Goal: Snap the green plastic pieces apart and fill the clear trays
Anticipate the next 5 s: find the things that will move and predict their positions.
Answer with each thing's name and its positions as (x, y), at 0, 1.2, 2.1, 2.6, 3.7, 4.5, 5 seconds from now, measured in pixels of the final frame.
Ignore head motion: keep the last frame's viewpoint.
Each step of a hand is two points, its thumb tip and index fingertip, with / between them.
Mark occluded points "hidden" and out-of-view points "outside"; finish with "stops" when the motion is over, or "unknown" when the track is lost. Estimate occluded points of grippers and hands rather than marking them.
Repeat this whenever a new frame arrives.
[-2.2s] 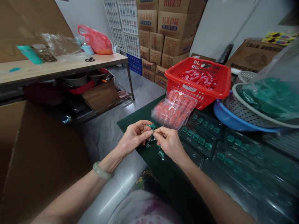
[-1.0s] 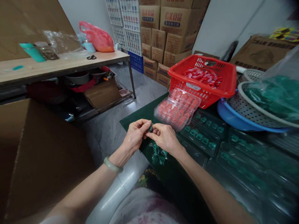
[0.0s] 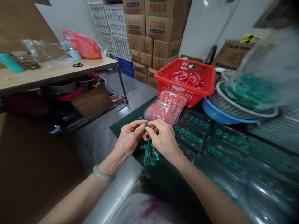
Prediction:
small green plastic piece: (146, 126) (283, 191) (273, 180) (274, 187) (284, 152) hidden hidden
left hand: (147, 125)/(148, 123) (293, 200)/(291, 196) (269, 178)/(271, 182) (274, 181)/(279, 189) unknown
right hand: (150, 127)/(147, 127) (276, 191)/(275, 193) (279, 196)/(278, 183) (279, 196)/(277, 184) (284, 157)/(284, 156) unknown

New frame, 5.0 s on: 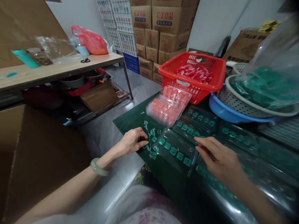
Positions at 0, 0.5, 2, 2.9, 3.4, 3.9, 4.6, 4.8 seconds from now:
green plastic sprue cluster: (151, 142) (150, 141) (146, 131) (147, 133) (147, 133) (149, 131) (152, 127) (152, 127)
small green plastic piece: hidden hidden hidden hidden (154, 147) (153, 134) (180, 140) (183, 143)
left hand: (148, 143)/(149, 142) (146, 130)/(147, 128) (155, 147)/(159, 143) (146, 134)/(144, 137) (145, 132)/(144, 135) (151, 133)/(150, 139) (151, 126)/(148, 128) (172, 135)/(172, 139)
right hand: (200, 150)/(194, 140) (185, 145)/(180, 138) (158, 147)/(159, 143) (170, 144)/(169, 140) (159, 150)/(154, 147) (152, 137)/(154, 132) (182, 142)/(183, 139) (182, 144)/(182, 139)

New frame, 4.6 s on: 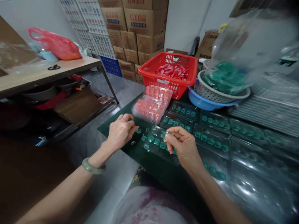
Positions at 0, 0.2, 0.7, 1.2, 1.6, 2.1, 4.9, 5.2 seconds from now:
small green plastic piece: (165, 134) (168, 136) (205, 145) (230, 153) (237, 155) (229, 155) (262, 130) (267, 131)
left hand: (138, 127)/(136, 130) (157, 131)/(158, 135) (205, 145)/(200, 147) (231, 152)/(225, 154) (245, 156)/(232, 151) (234, 150)/(227, 148) unknown
right hand: (167, 135)/(168, 133) (167, 138)/(167, 133) (203, 150)/(204, 144) (236, 157)/(233, 164) (242, 155)/(236, 164) (232, 162)/(232, 159) (260, 130)/(260, 128) (261, 129)/(263, 127)

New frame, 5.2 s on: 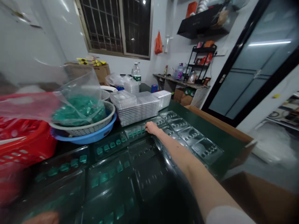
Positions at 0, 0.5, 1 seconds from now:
right hand: (143, 129)/(144, 126) (143, 138)/(144, 134) outside

